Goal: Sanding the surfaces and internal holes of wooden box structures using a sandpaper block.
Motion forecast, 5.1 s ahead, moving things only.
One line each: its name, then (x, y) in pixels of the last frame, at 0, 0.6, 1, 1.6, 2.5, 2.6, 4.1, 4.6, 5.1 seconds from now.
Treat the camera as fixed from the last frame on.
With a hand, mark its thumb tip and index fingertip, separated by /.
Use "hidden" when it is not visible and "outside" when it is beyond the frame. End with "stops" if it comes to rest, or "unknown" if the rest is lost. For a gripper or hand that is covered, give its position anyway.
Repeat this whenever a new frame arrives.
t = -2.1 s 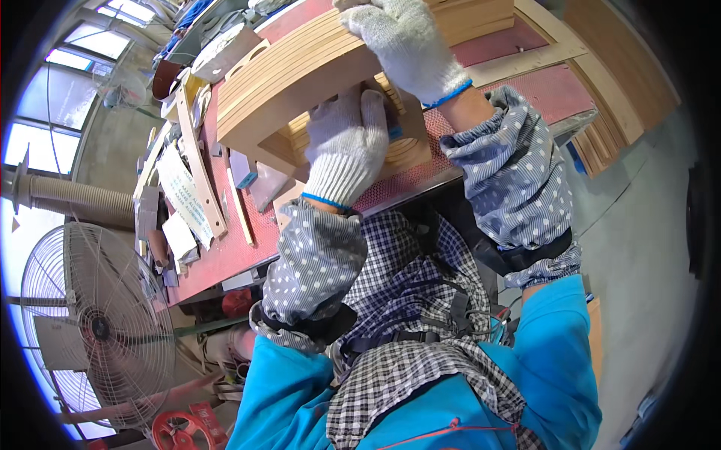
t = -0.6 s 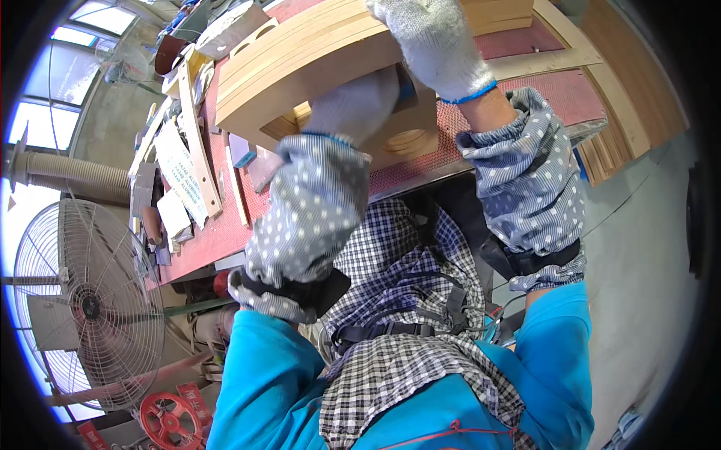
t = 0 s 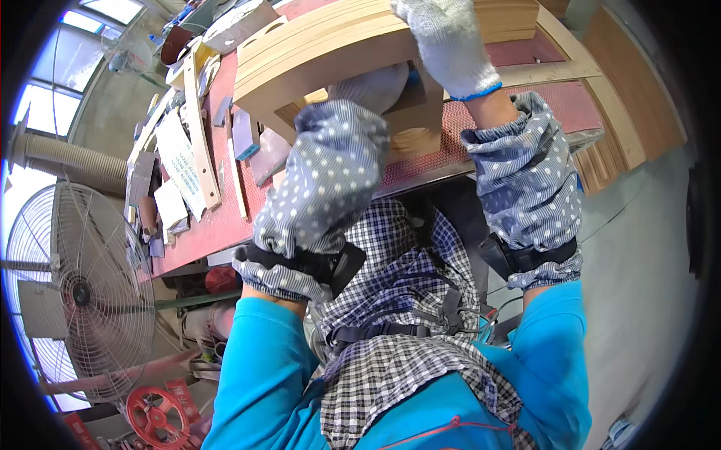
stack of wooden frames with round and rectangular holes: (344, 62) (341, 64) (347, 65) (340, 63) (340, 67) (337, 64) (353, 72) (348, 60) (367, 77)
blue sanding block: (412, 77) (419, 96) (414, 80) (416, 92) (422, 105) (420, 94) (408, 81) (383, 78) (269, 46)
left hand: (396, 65)/(389, 47) (393, 63)/(386, 60) (400, 69)/(394, 52) (399, 62)/(387, 55) (405, 69)/(390, 60) (405, 70)/(390, 59) (425, 64)/(411, 44) (430, 67)/(419, 59) (417, 88)/outside
right hand: (401, 4)/outside (400, 4)/outside (398, 4)/outside outside outside outside (419, 2)/outside outside outside

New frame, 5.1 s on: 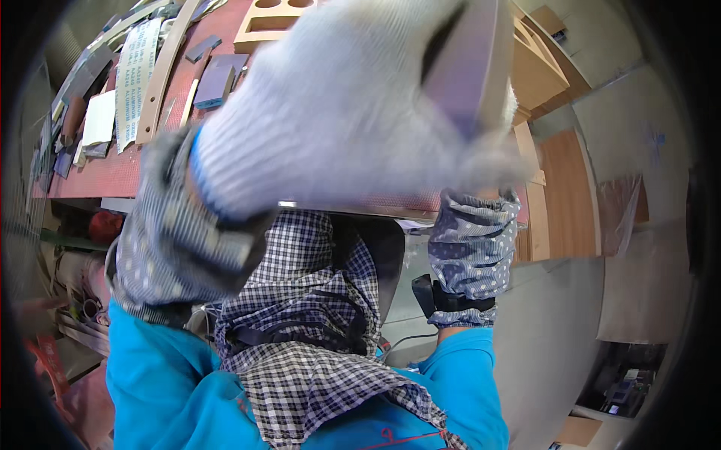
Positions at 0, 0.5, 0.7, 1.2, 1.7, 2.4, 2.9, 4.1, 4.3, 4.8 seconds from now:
stack of wooden frames with round and rectangular holes: (385, 104) (400, 137) (410, 136) (397, 135) (394, 138) (405, 142) (397, 104) (370, 129) (379, 135) (385, 139)
blue sanding block: (467, 73) (489, 55) (494, 56) (515, 83) (486, 158) (485, 150) stops
left hand: (492, 169)/(482, 7) (513, 101)/(451, 41) (526, 107)/(468, 29) (486, 127)/(442, 55) (454, 114)/(443, 65) (458, 120)/(443, 66) (451, 126)/(446, 68) (327, 164)/(310, 77) stops
right hand: (482, 78)/(471, 57) (468, 81)/(520, 34) (467, 79)/(501, 30) (506, 101)/(530, 78) (482, 147)/(482, 159) (461, 165)/(447, 147) (399, 164)/(404, 149) (389, 157)/(413, 91) (477, 146)/(509, 122) (457, 174)/(460, 163)

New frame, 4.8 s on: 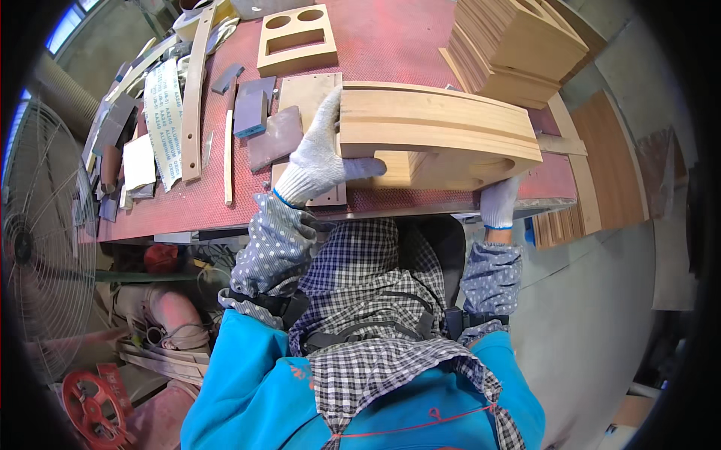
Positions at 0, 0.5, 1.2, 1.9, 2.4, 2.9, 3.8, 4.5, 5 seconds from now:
stack of wooden frames with round and rectangular holes: (434, 137) (421, 137) (429, 134) (441, 137) (449, 136) stops
folded sandpaper sheet: hidden hidden hidden (479, 110) (438, 103) (513, 125) (506, 176) (506, 176) (501, 181)
left hand: (383, 172)/(348, 87) (371, 163)/(336, 92) (420, 142)/(399, 71) (391, 151)/(395, 83) (405, 167)/(396, 90) (404, 162)/(398, 90) (411, 158)/(400, 86) (416, 154)/(398, 85) (420, 154)/(400, 83)
right hand: (507, 159)/(508, 147) (507, 151)/(491, 137) (510, 150)/(481, 131) (476, 112)/(485, 101) (451, 115)/(453, 109) (527, 135)/(522, 133) (504, 188)/(512, 169) (504, 181)/(518, 167) (488, 200)/(510, 169)

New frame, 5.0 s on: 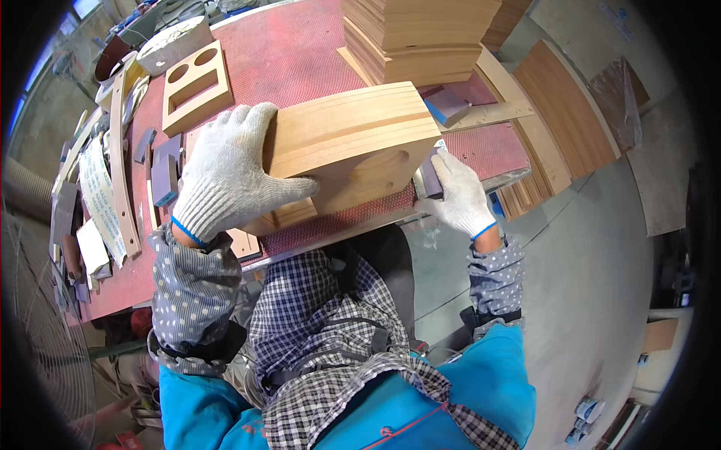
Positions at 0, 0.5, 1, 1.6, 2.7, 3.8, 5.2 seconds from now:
stack of wooden frames with round and rectangular holes: (341, 152) (340, 154) (337, 155) (334, 155) (326, 150) (339, 147) (333, 149)
folded sandpaper sheet: (430, 174) (436, 167) (422, 188) (424, 196) (360, 202) (349, 191) (340, 187)
left hand: (304, 185)/(267, 113) (309, 180)/(272, 113) (302, 180)/(268, 108) (300, 177)/(267, 110) (293, 172)/(268, 111) (290, 176)/(271, 117) (276, 166)/(269, 119)
right hand: (420, 199)/(438, 158) (432, 189)/(435, 168) (423, 218)/(421, 183) (428, 216)/(422, 193) (357, 226)/(361, 195) (344, 207)/(346, 197) (345, 203)/(347, 197)

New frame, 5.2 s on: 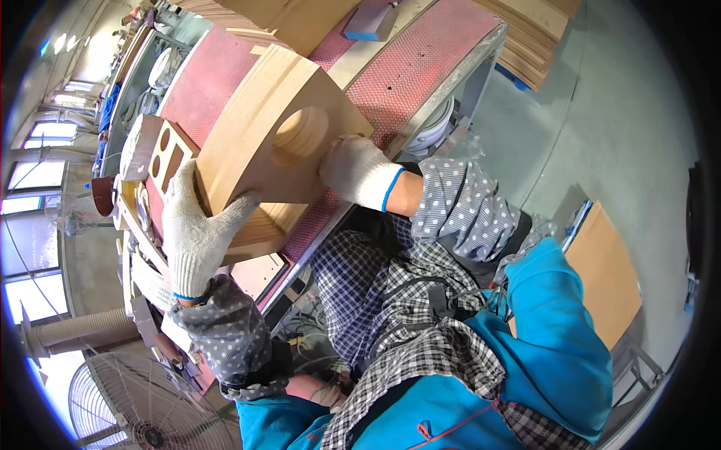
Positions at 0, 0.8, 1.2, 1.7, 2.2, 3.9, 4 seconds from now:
folded sandpaper sheet: (329, 163) (331, 161) (331, 162) (332, 164) (308, 165) (299, 138) (297, 139)
left hand: (237, 197)/(206, 167) (249, 198)/(209, 164) (251, 194)/(210, 162) (256, 194)/(212, 164) (250, 196)/(201, 158) (257, 191)/(205, 163) (257, 191)/(203, 163)
right hand: (341, 175)/(342, 168) (345, 174)/(341, 169) (326, 155)/(319, 152) (330, 172)/(328, 172) (352, 214)/(309, 183) (310, 146)/(293, 135) (311, 147)/(294, 138)

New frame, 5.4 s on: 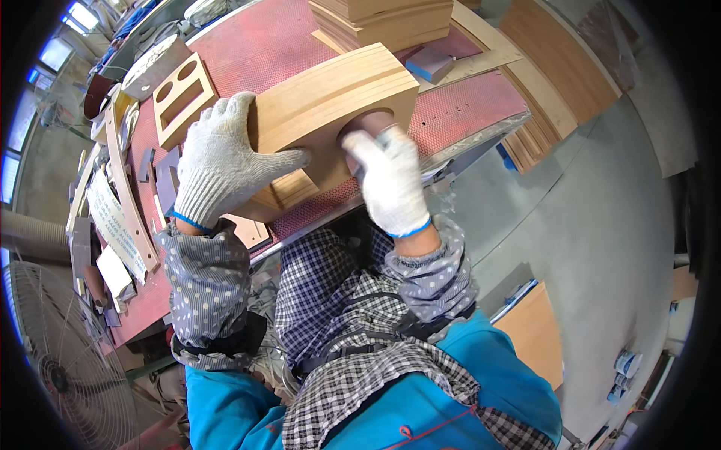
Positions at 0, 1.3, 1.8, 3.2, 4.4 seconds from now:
stack of wooden frames with round and rectangular holes: (327, 126) (328, 124) (322, 133) (337, 86) (335, 105)
folded sandpaper sheet: (367, 129) (360, 145) (394, 187) (439, 150) (438, 114)
left hand: (290, 157)/(246, 101) (379, 117)/(334, 62) (376, 112)/(334, 69) (329, 63)/(297, 19) (284, 108)/(243, 32)
right hand: (347, 150)/(340, 139) (360, 204)/(363, 193) (396, 216)/(398, 178) (432, 173)/(430, 161) (414, 112)/(415, 95)

